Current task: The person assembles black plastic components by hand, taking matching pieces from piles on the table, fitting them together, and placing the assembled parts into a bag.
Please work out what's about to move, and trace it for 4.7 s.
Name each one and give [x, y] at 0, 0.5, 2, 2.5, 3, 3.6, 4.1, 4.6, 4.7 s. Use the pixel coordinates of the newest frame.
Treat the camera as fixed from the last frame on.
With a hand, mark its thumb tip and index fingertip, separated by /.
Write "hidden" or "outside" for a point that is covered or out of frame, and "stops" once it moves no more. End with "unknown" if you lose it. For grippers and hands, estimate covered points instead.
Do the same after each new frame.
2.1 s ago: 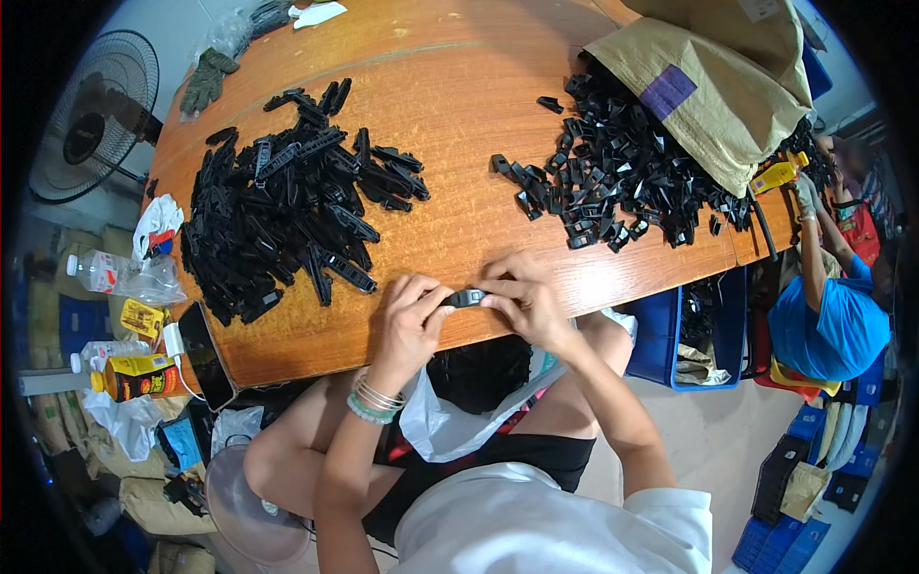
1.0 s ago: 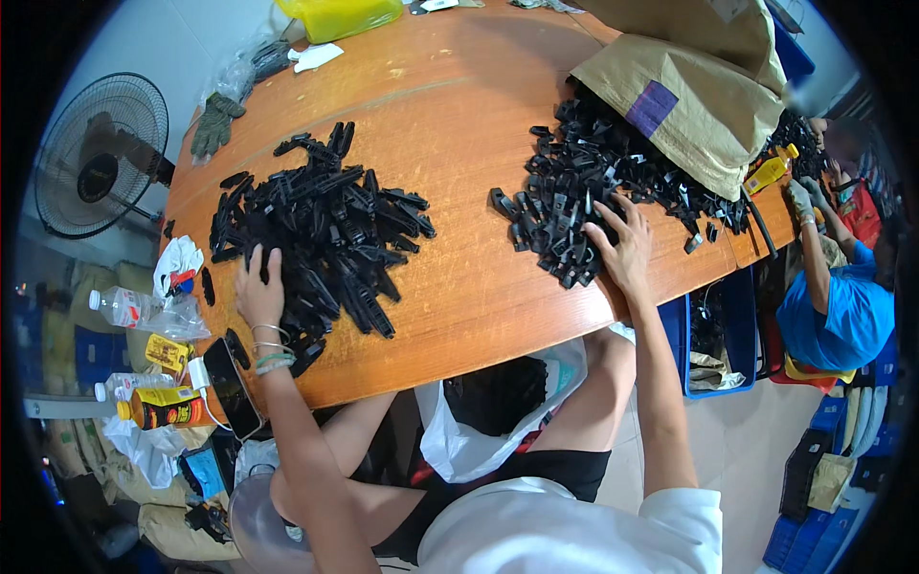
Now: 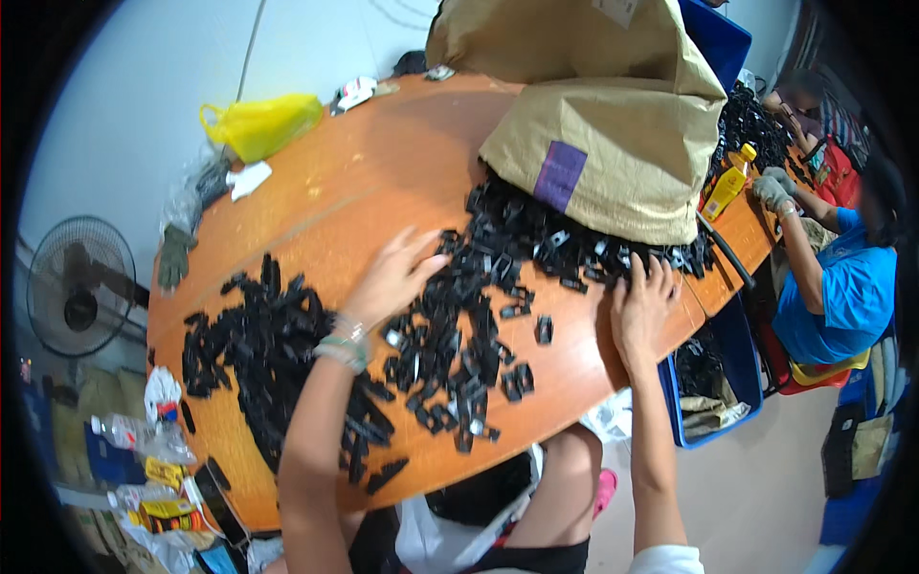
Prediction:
pile of small black plastic caps: [474, 309] [494, 287] [476, 328] stops
long black plastic piece: hidden hidden [390, 461] [390, 475] [385, 487] [395, 510] hidden hidden hidden
small black plastic cap: hidden hidden [548, 383] [435, 462] [403, 477] [405, 507] hidden hidden hidden
long black plastic piece: hidden hidden hidden [345, 473] [345, 473] [345, 473] [370, 487] [375, 495] [376, 495]
small black plastic cap: hidden hidden [501, 449] [501, 449] [501, 449] [501, 449] [502, 449] [430, 474] [414, 481]
left hand: [439, 260]/[431, 235] [493, 177]/[489, 170] [380, 465]/[372, 461] [413, 486]/[399, 472] [366, 496]/[363, 495] [371, 497]/[363, 485] [402, 495]/[397, 482] [383, 488]/[377, 477] [384, 488]/[379, 476]
right hand: [621, 282]/[636, 256] [590, 287]/[611, 245] [550, 399]/[551, 390] [441, 471]/[431, 447] [416, 488]/[410, 465] [436, 504]/[412, 491] [511, 457]/[511, 451] [435, 486]/[438, 468] [424, 488]/[425, 470]

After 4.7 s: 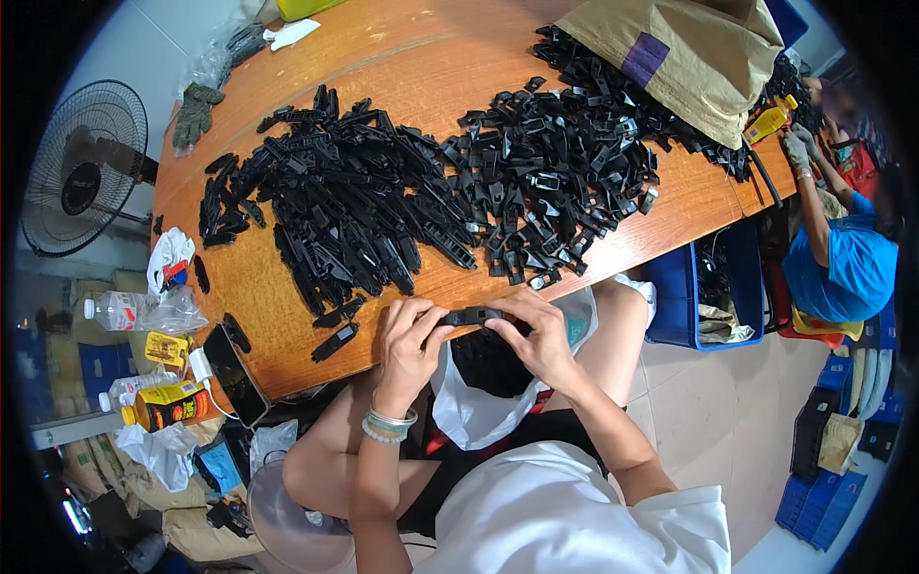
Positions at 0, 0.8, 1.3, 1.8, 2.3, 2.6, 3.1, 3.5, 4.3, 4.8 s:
small black plastic cap: hidden [537, 280] [488, 312] [484, 321] hidden hidden hidden hidden hidden hidden
long black plastic piece: hidden hidden hidden [397, 265] [395, 270] [449, 300] [477, 314] [474, 312] hidden hidden
small black plastic cap: hidden hidden hidden hidden [526, 271] [517, 278] [504, 312] [489, 310] hidden hidden
long black plastic piece: hidden hidden hidden hidden hidden hidden [410, 250] [410, 250] [430, 283] [463, 309]
small black plastic cap: hidden hidden hidden hidden hidden hidden [493, 264] [493, 264] [503, 278] [489, 305]
left hand: [444, 328]/[442, 312] [453, 277]/[467, 255] [450, 328]/[447, 315] [460, 329]/[459, 315] [410, 274]/[389, 275] [438, 318]/[427, 311] [458, 323]/[455, 309] [465, 323]/[463, 307] [449, 298]/[428, 288] [449, 323]/[446, 305]
right hand: [492, 325]/[496, 304] [545, 292]/[548, 284] [490, 324]/[492, 299] [502, 336]/[496, 311] [512, 279]/[523, 261] [519, 291]/[523, 269] [517, 325]/[516, 300] [503, 325]/[496, 300] [497, 292]/[499, 267] [500, 317]/[495, 293]

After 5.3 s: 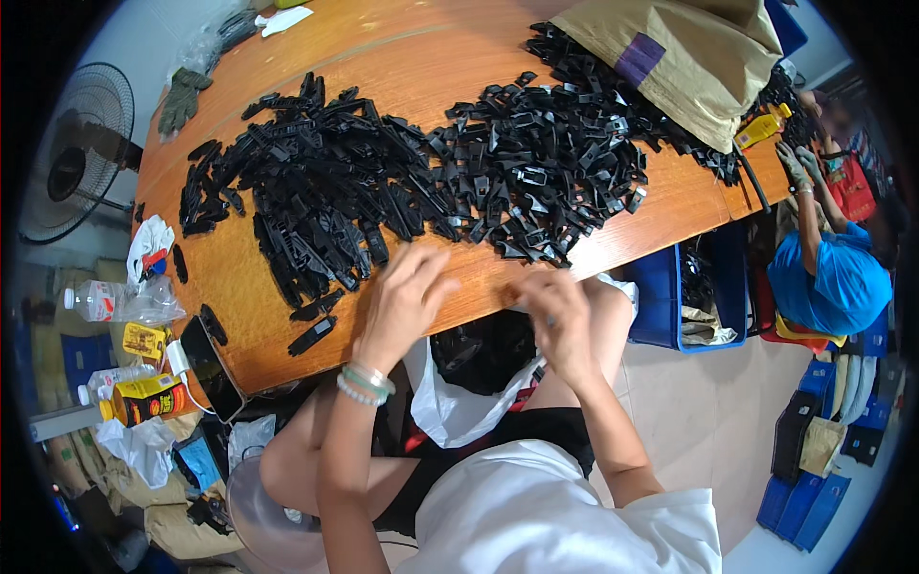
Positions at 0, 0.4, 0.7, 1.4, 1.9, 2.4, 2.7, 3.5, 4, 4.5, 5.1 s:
long black plastic piece: hidden [465, 271] [470, 268] [471, 299] [470, 309] hidden hidden hidden hidden hidden hidden
small black plastic cap: hidden [561, 261] [552, 259] [501, 301] [485, 308] hidden hidden hidden hidden hidden hidden
long black plastic piece: hidden hidden hidden hidden hidden [424, 240] [435, 268] [454, 301] [459, 309] [459, 309] hidden
small black plastic cap: hidden hidden hidden hidden hidden [506, 260] [508, 271] [468, 299] [477, 303] [477, 303] hidden
long black plastic piece: hidden hidden hidden hidden hidden [396, 226] [396, 226] [396, 226] [412, 232] [456, 290] [461, 307]
small black plastic cap: hidden hidden hidden hidden hidden hidden hidden [522, 258] [522, 256] [512, 278] [476, 304]
left hand: [457, 289]/[450, 261] [449, 278]/[462, 260] [470, 262]/[474, 256] [454, 307]/[450, 291] [463, 317]/[462, 297] [423, 268]/[410, 270] [430, 279]/[420, 266] [449, 315]/[449, 292] [411, 259]/[405, 249] [436, 299]/[433, 285] [459, 313]/[458, 291]
right hand: [519, 306]/[519, 287] [560, 282]/[565, 271] [558, 269]/[565, 252] [514, 314]/[518, 289] [495, 324]/[490, 298] [514, 276]/[517, 266] [514, 288]/[504, 261] [483, 314]/[471, 287] [524, 271]/[527, 256] [513, 290]/[514, 269] [492, 316]/[480, 293]

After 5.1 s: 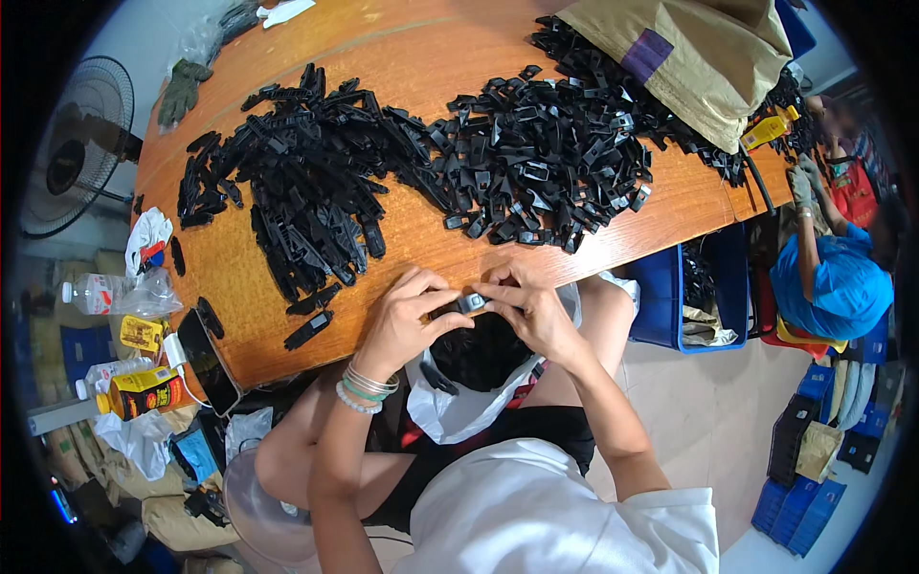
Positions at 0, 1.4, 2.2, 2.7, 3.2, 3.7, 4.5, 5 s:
long black plastic piece: [307, 330] [307, 330] [380, 312] [439, 282] [450, 277] [446, 281] hidden hidden
small black plastic cap: hidden [465, 235] [449, 229] [488, 261] [478, 282] [459, 283] hidden hidden
small black plastic cap: hidden hidden hidden hidden hidden hidden [478, 240] [451, 264]
left hand: [455, 310]/[454, 288] [429, 286]/[427, 270] [371, 324]/[361, 311] [426, 289]/[427, 263] [431, 283]/[434, 258] [434, 293]/[440, 268] [417, 307]/[420, 286] [410, 307]/[402, 292]
right hand: [489, 314]/[477, 290] [485, 301]/[486, 278] [466, 242]/[469, 224] [498, 267]/[483, 246] [481, 296]/[488, 271] [471, 296]/[471, 272] [483, 260]/[484, 230] [480, 263]/[476, 235]

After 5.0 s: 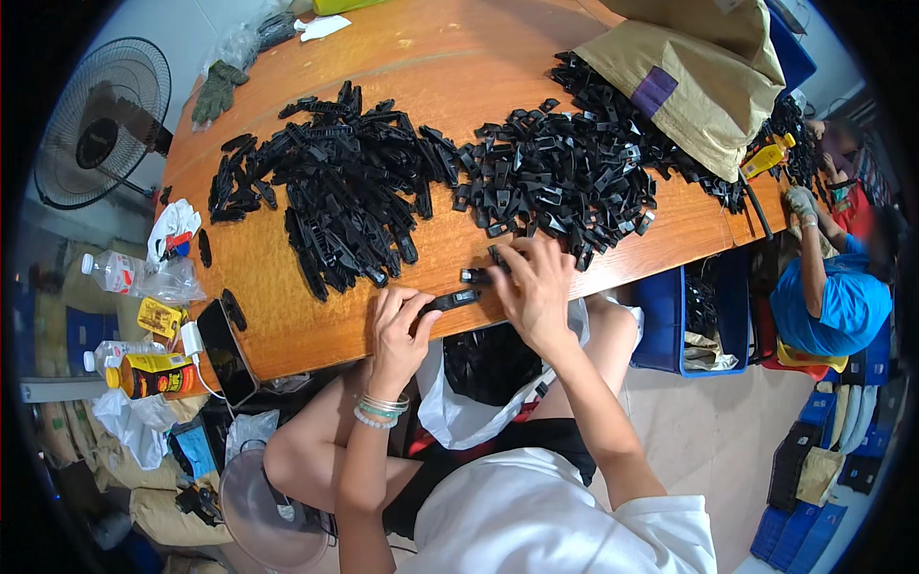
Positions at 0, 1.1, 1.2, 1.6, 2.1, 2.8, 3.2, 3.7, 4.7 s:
small black plastic cap: [475, 276] [462, 308] [464, 310] hidden hidden hidden hidden hidden hidden
small black plastic cap: hidden [505, 256] [505, 256] [503, 254] [494, 285] hidden hidden hidden hidden
small black plastic cap: hidden hidden hidden hidden [530, 249] [530, 249] [515, 254] [496, 276] hidden
long black plastic piece: hidden hidden hidden hidden hidden hidden [422, 250] [422, 250] [460, 278]
left hand: [434, 314]/[428, 299] [439, 320]/[439, 304] [441, 326]/[442, 310] [429, 271]/[433, 248] [447, 298]/[447, 278] [404, 248]/[410, 219] [462, 292]/[463, 277] [453, 276]/[459, 256] [454, 294]/[457, 278]
right hand: [501, 277]/[500, 251] [473, 317]/[468, 296] [478, 322]/[472, 301] [500, 271]/[506, 253] [501, 287]/[496, 274] [512, 321]/[500, 299] [522, 266]/[522, 252] [500, 295]/[506, 273] [514, 258]/[516, 245]

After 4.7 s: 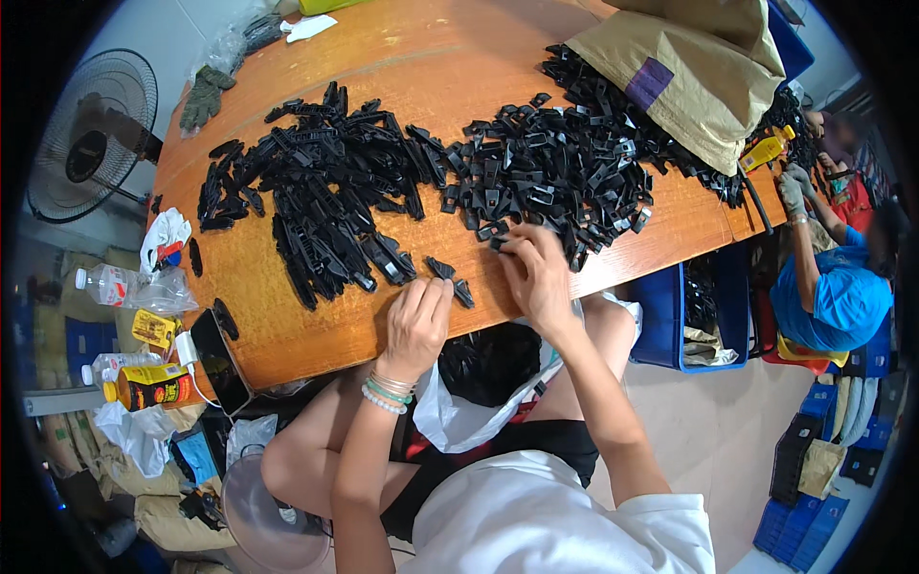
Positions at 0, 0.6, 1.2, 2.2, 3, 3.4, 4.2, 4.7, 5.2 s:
pile of long black plastic pieces: [322, 181] [322, 181] [322, 181] [322, 181] [322, 181] [322, 181] [322, 181] [336, 173] [341, 181]
long black plastic piece: [449, 281] [480, 301] hidden hidden hidden hidden hidden hidden hidden
small black plastic cap: [503, 244] [505, 311] hidden hidden hidden hidden hidden hidden hidden
long black plastic piece: [395, 255] [395, 255] [402, 256] [445, 300] hidden hidden hidden hidden hidden
long black plastic piece: hidden hidden hidden [377, 262] [427, 270] [448, 278] [469, 329] hidden hidden
small black plastic cap: hidden hidden hidden hidden [575, 263] [559, 278] [480, 325] hidden hidden
left hand: [444, 298]/[446, 282] [458, 311]/[457, 288] [409, 275]/[412, 254] [425, 311]/[428, 297] [429, 293]/[433, 268] [477, 311]/[466, 289] [433, 310]/[405, 280] [415, 243]/[384, 209] [476, 293]/[478, 265]
right hand: [505, 259]/[507, 246] [506, 324]/[511, 301] [512, 268]/[507, 252] [480, 317]/[480, 295] [568, 265]/[579, 251] [565, 277]/[561, 265] [494, 331]/[484, 312] [530, 258]/[546, 238] [525, 287]/[535, 263]

